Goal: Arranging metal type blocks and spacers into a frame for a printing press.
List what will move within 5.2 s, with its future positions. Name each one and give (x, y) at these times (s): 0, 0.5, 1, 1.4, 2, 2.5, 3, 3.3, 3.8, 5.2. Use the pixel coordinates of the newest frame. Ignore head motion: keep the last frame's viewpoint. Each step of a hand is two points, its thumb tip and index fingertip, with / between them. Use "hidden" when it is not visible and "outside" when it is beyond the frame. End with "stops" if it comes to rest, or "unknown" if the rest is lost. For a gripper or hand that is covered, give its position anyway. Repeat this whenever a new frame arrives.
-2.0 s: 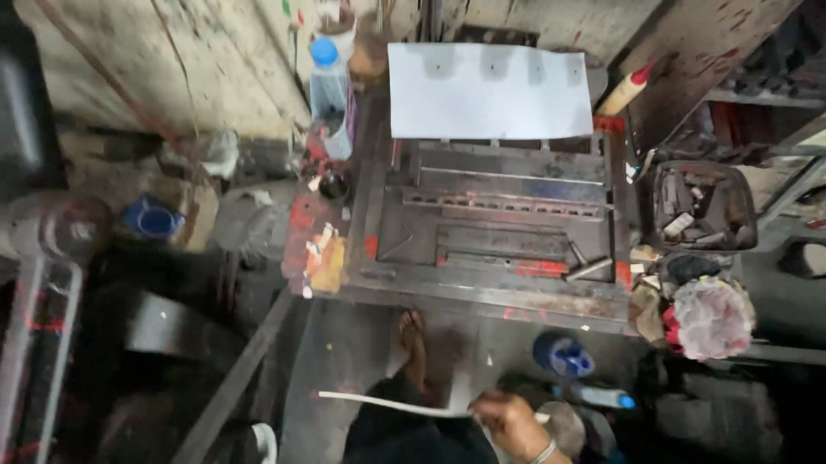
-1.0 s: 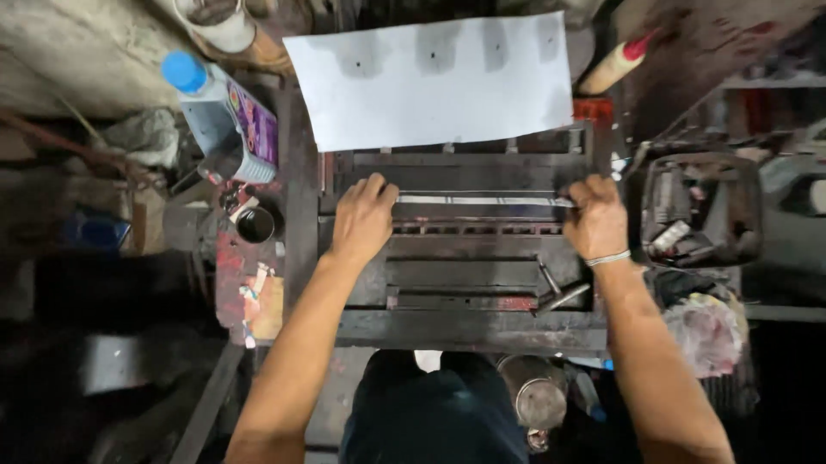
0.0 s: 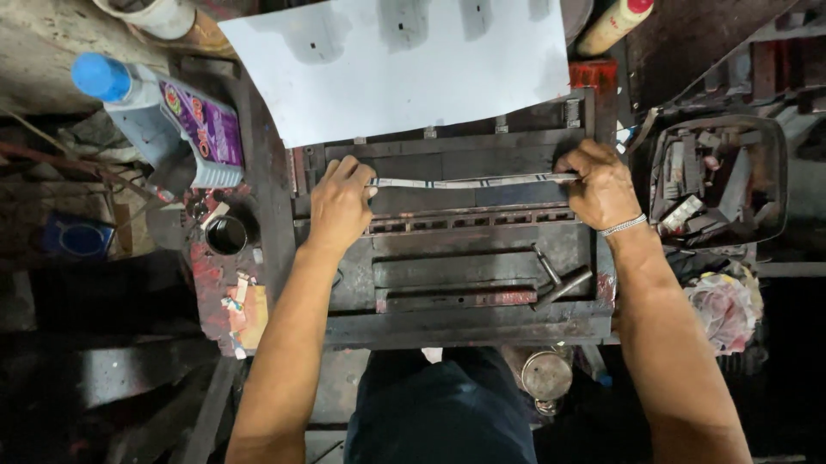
thin white paper strip: (470, 183) (473, 189) (471, 177) (463, 158) (456, 172) (455, 188) (457, 184) (455, 179) (461, 173) (467, 162)
left hand: (369, 187)/(369, 178) (369, 189)/(370, 181) (363, 188)/(359, 173) (327, 186)/(333, 179) (309, 180)/(321, 167) (313, 192)/(328, 176) (316, 180)/(321, 172) (313, 177)/(316, 168) (326, 186)/(330, 181) (328, 186)/(327, 186)
right hand: (579, 182)/(565, 167) (579, 186)/(566, 169) (580, 182)/(583, 163) (592, 170)/(585, 156) (596, 184)/(589, 179) (589, 178)/(589, 175) (597, 175)/(598, 166) (595, 175)/(595, 167) (595, 168)/(599, 167) (605, 158)/(601, 154)

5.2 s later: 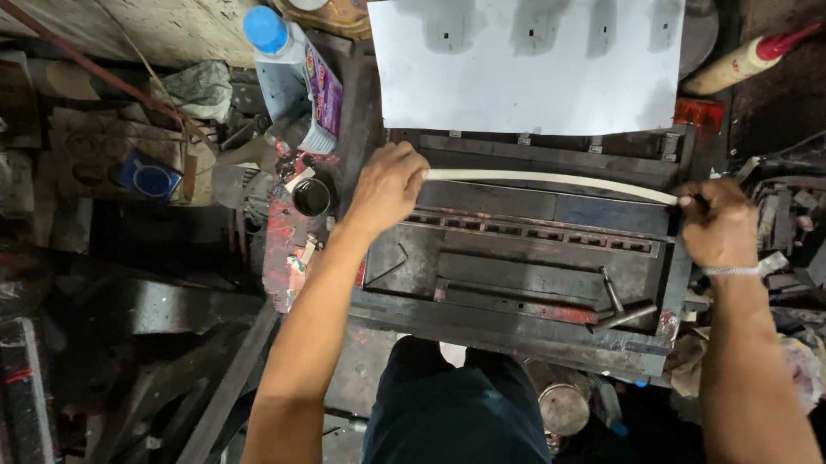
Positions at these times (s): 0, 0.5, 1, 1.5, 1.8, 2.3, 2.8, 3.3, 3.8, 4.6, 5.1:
thin white paper strip: (555, 178) (556, 275) (573, 308) (573, 333) (516, 280) (546, 194) (546, 194) (543, 196) (546, 197) (547, 195) (537, 195)
small white paper scrap with blue marks: hidden hidden (324, 264) (285, 260) stops
left hand: (422, 174)/(422, 173) (432, 295)/(440, 282) (318, 273)/(319, 261) (430, 315)/(444, 294) (413, 248)/(419, 247) (430, 175)/(430, 164) (427, 177)/(431, 172) (415, 184)/(429, 176) (423, 182)/(430, 177) (420, 188)/(433, 178) (439, 208)/(452, 185)
right hand: (688, 202)/(685, 197) (469, 293)/(462, 279) (475, 328)/(459, 314) (478, 338)/(466, 311) (586, 329)/(573, 301) (677, 220)/(674, 211) (669, 220)/(668, 214) (670, 219)/(667, 214) (673, 221)/(667, 217) (673, 218)/(667, 213) (622, 251)/(618, 214)

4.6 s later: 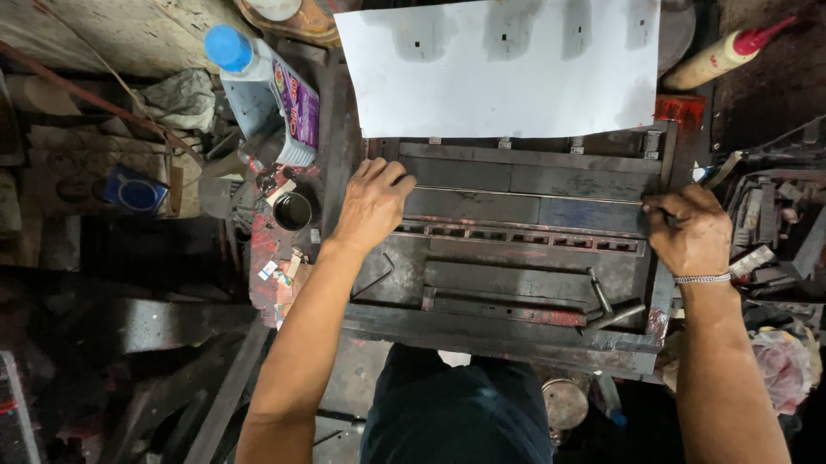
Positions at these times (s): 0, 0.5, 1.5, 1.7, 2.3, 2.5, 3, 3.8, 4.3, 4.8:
dark metal spacer bar: hidden hidden hidden hidden hidden hidden (629, 342) (530, 232) (609, 317) (636, 312)
red-ended metal spacer bar: (505, 312) (505, 312) (505, 312) (505, 312) (505, 312) (505, 312) (536, 324) (484, 295) (506, 281) (511, 290)
left hand: (397, 193)/(410, 182) (418, 213)/(429, 189) (453, 263)/(449, 256) (445, 267)/(448, 250) (494, 297)/(495, 270) (488, 291)/(497, 268) (530, 311)/(517, 276) (458, 292)/(442, 276) (448, 291)/(417, 270) (482, 297)/(452, 272)
right hand: (656, 211)/(650, 206) (605, 247)/(600, 211) (561, 269)/(568, 278) (589, 273)/(594, 274) (509, 329)/(502, 301) (509, 336)/(503, 313) (626, 354)/(633, 329) (527, 260)/(552, 251) (606, 338)/(629, 314) (613, 317)/(626, 289)

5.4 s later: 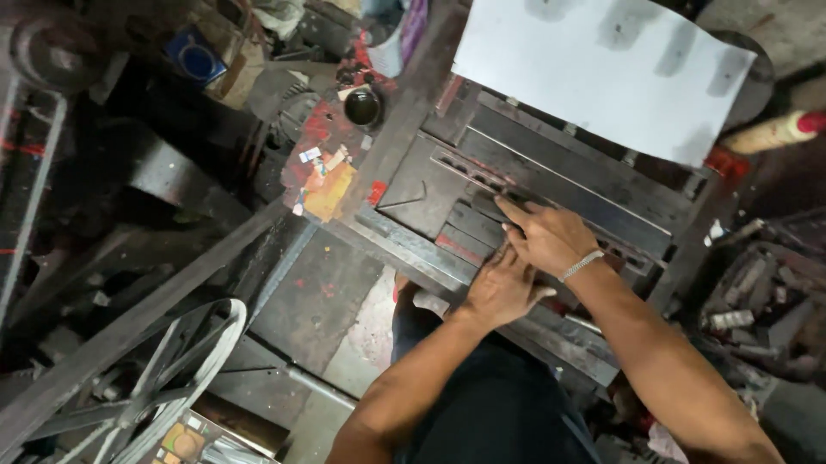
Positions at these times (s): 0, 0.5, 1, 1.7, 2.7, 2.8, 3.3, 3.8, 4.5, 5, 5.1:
dark metal spacer bar: (506, 213) (526, 210) (537, 215) (553, 222) stops
red-ended metal spacer bar: (497, 227) (539, 237) (553, 234) stops
left hand: (551, 292)/(534, 250) (555, 293)/(537, 266) (520, 269)/(513, 250) (527, 258)/(516, 197) (489, 186)/(506, 174) (482, 177)/(506, 163) (482, 172)/(502, 162) (491, 170)/(512, 164) (481, 193)/(499, 174) (465, 184)/(458, 150) (456, 166)/(441, 130)
right hand: (507, 228)/(499, 197) (505, 228)/(498, 197) (518, 228)/(508, 198) (577, 217)/(574, 245) (561, 347)/(562, 377) (573, 343)/(573, 369) (605, 333)/(619, 336) (611, 337)/(620, 336) (606, 337)/(616, 341) (619, 335)/(624, 347) (618, 336)/(625, 348)

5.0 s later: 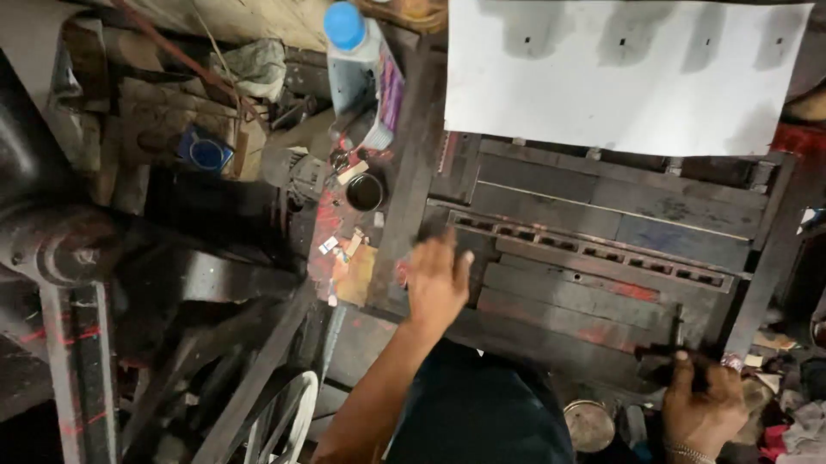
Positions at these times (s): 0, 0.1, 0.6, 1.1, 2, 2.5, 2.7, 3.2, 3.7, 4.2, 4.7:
stained white paper sheet: (619, 77) (619, 77) (619, 77) (620, 80) (574, 238) (575, 221) (586, 211) (594, 203) stops
left hand: (469, 256)/(452, 227) (455, 242)/(429, 212) (463, 200)/(444, 176) (478, 112)/(450, 82) (427, 215)/(423, 205) (426, 213)/(425, 209) (435, 201)/(431, 201) (441, 195)/(432, 194) stops
right hand: (684, 360)/(694, 370) (683, 360)/(696, 370) (686, 352)/(698, 355) (682, 355)/(693, 356) (746, 259)/(735, 265) (749, 220)/(749, 222) (761, 204)/(762, 205) (754, 200)/(760, 202) stops

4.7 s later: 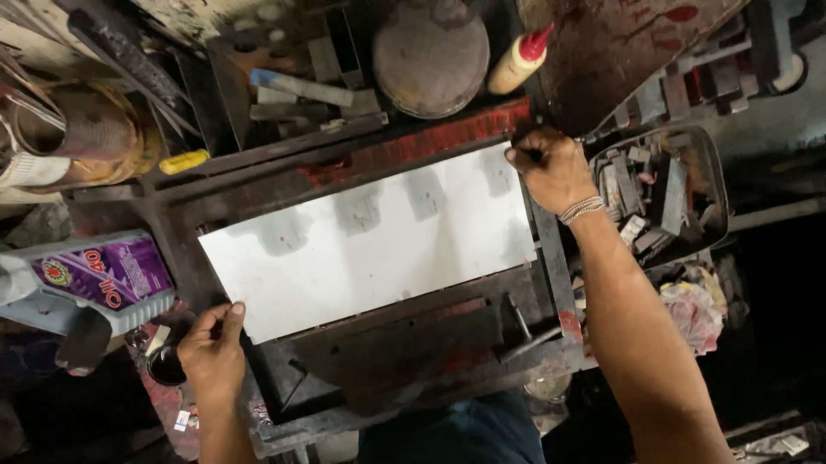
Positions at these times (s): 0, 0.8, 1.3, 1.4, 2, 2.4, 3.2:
stained white paper sheet: (377, 242) (379, 238) (378, 239) (379, 236) (382, 237) (382, 237) (392, 231)
right hand: (512, 152)/(519, 150) (515, 151)/(520, 148) (515, 151)/(520, 148) (515, 151)/(519, 147) (509, 150)/(519, 147) (515, 147)/(523, 141) (529, 140)/(536, 137)

